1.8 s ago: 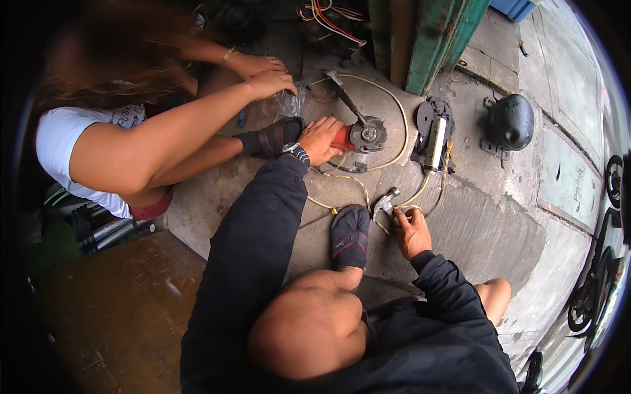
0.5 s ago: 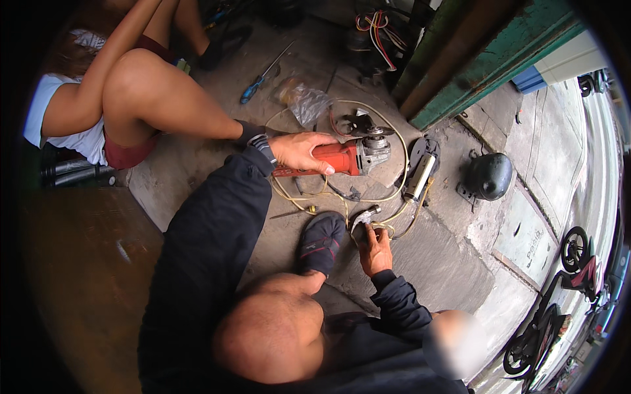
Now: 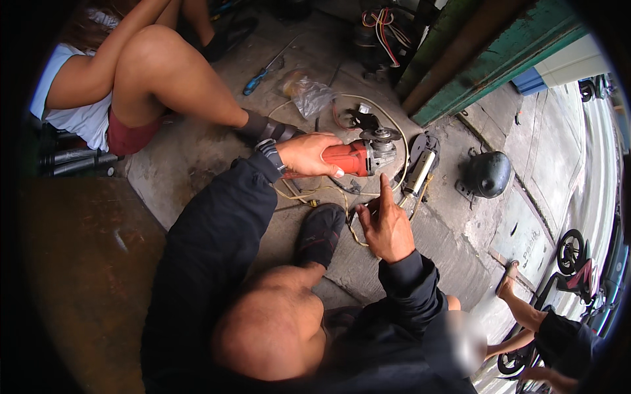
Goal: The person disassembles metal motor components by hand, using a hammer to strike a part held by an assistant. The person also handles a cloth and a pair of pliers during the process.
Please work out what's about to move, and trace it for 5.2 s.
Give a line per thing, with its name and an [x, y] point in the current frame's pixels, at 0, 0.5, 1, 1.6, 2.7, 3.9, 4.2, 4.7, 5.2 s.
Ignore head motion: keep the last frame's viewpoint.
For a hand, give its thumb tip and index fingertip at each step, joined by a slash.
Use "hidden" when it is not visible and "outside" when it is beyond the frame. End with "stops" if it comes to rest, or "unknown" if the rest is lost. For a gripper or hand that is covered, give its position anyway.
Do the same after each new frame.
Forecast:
red angle grinder: [350, 158] [344, 163] [312, 183] [296, 196] [298, 187] [288, 181] [288, 180] [289, 176] [284, 174]
metal locking pliers: [363, 119] [364, 119] [342, 129] [326, 137] [360, 143] [338, 141] stops
left hand: [339, 175]/[341, 146] [344, 180]/[338, 153] [316, 200]/[315, 174] [300, 209]/[298, 183] [289, 207]/[287, 180] [288, 193]/[281, 175] [288, 192]/[283, 179] [283, 188]/[280, 166] [278, 183]/[274, 164]
right hand: [362, 210]/[388, 176] [369, 187]/[391, 145] [341, 207]/[343, 165] [349, 186]/[352, 163] [372, 150]/[368, 127] [350, 140]/[353, 128] [351, 135]/[355, 132] [321, 247]/[317, 237] [323, 298]/[329, 285]

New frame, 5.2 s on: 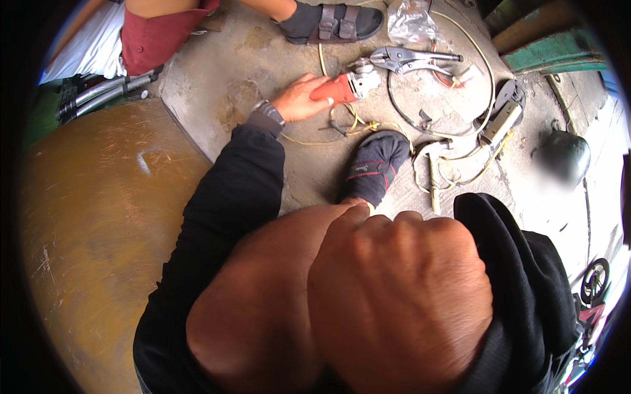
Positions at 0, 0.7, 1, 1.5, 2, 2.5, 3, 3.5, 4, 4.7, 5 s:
red angle grinder: [337, 90] [342, 95] [344, 95] [351, 98] [367, 94] [377, 93] [381, 88] [391, 90] [386, 83] [385, 77] [380, 73]
metal locking pliers: [409, 61] [409, 61] [409, 61] [409, 61] [433, 55] [437, 57] [438, 50] [436, 52] [430, 47] [432, 45] [426, 42]
left hand: [328, 99]/[326, 76] [334, 115]/[332, 82] [335, 116]/[333, 83] [336, 119]/[338, 82] [345, 117]/[351, 69] [352, 120]/[360, 67] [359, 113]/[365, 63] [369, 114]/[378, 63] [367, 108]/[374, 57] [374, 96]/[385, 50] [370, 93]/[378, 48]
right hand: [358, 281]/[371, 264] [427, 172]/[430, 155] [426, 159]/[430, 146] [411, 132]/[415, 115] [431, 87]/[438, 57] [434, 74]/[445, 56] [440, 77]/[448, 51] [432, 86]/[437, 52] [433, 81]/[433, 48] [435, 80]/[441, 51] [434, 86]/[435, 44]

